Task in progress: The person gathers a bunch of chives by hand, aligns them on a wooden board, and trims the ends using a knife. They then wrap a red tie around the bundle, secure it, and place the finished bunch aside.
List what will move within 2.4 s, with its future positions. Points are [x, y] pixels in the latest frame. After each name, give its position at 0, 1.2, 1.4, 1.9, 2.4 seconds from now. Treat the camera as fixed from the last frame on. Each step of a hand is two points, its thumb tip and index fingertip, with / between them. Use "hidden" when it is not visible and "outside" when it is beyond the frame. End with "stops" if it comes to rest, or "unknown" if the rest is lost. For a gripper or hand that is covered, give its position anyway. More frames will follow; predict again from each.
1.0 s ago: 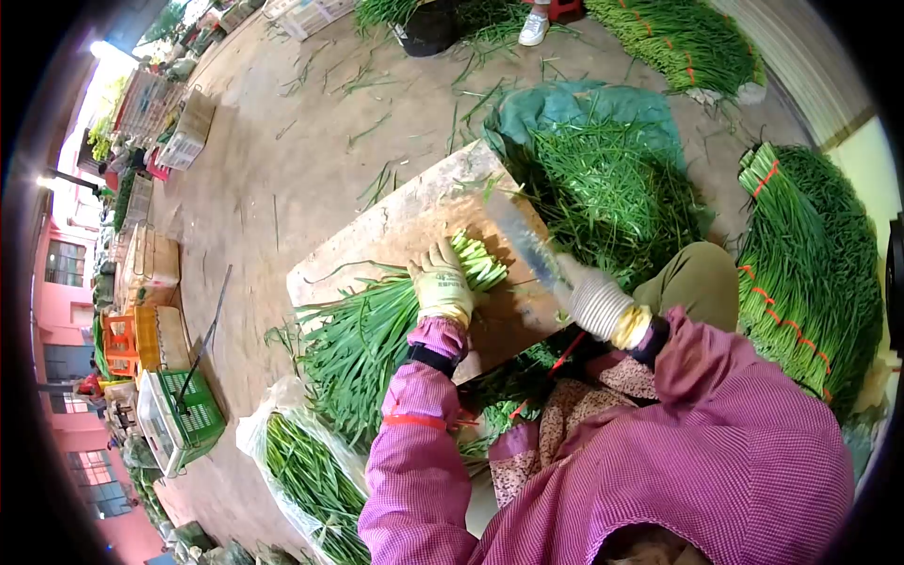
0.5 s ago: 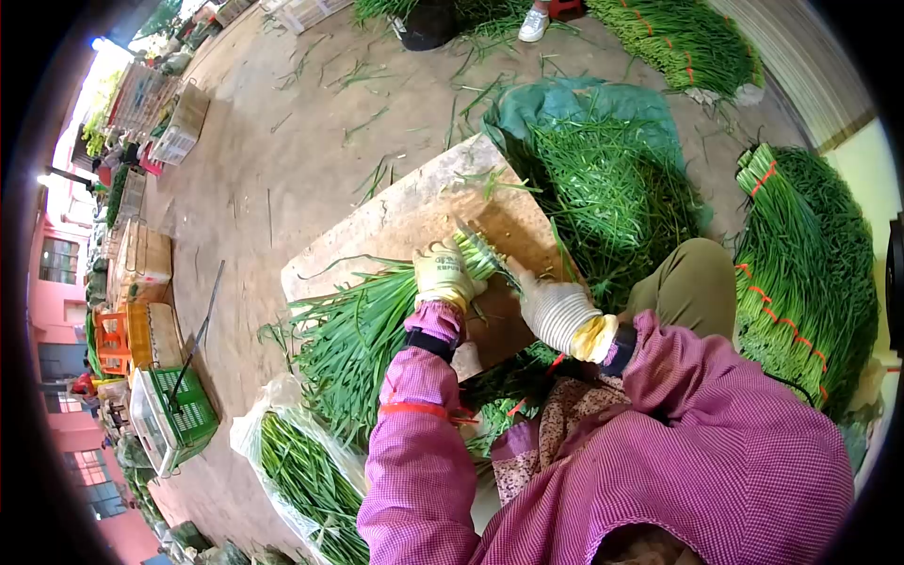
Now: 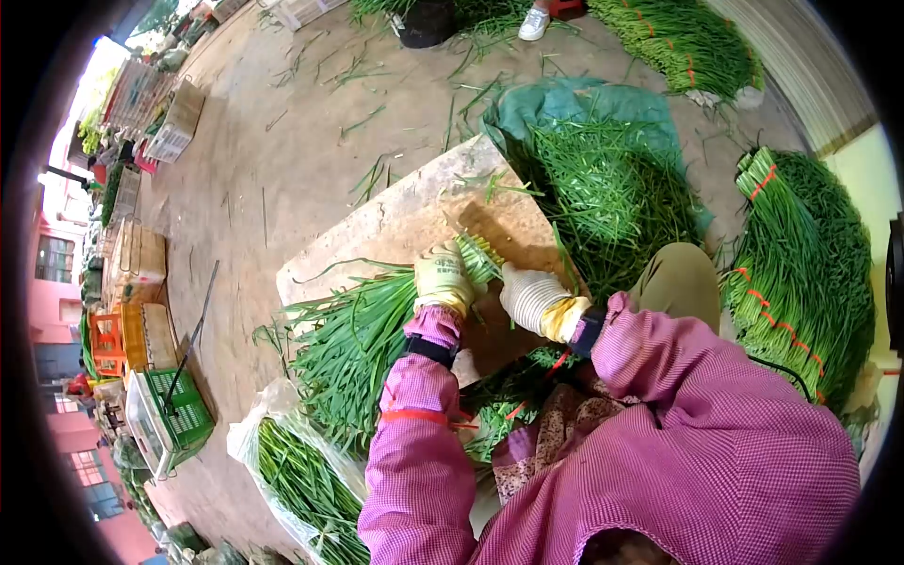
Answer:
bundle of chives with red tie: [379, 319] [382, 316] [380, 323] [372, 335] [455, 397]
wide-bladed knife: [479, 247] [470, 233] [522, 221] [521, 250] hidden
left hand: [483, 284]/[449, 249] [485, 280]/[450, 247] [488, 298]/[442, 227] [449, 298]/[424, 252] [337, 371]/[326, 295]
right hand: [509, 283]/[514, 275] [499, 271]/[500, 259] [548, 242]/[555, 233] [540, 293]/[549, 251] [578, 291]/[564, 122]

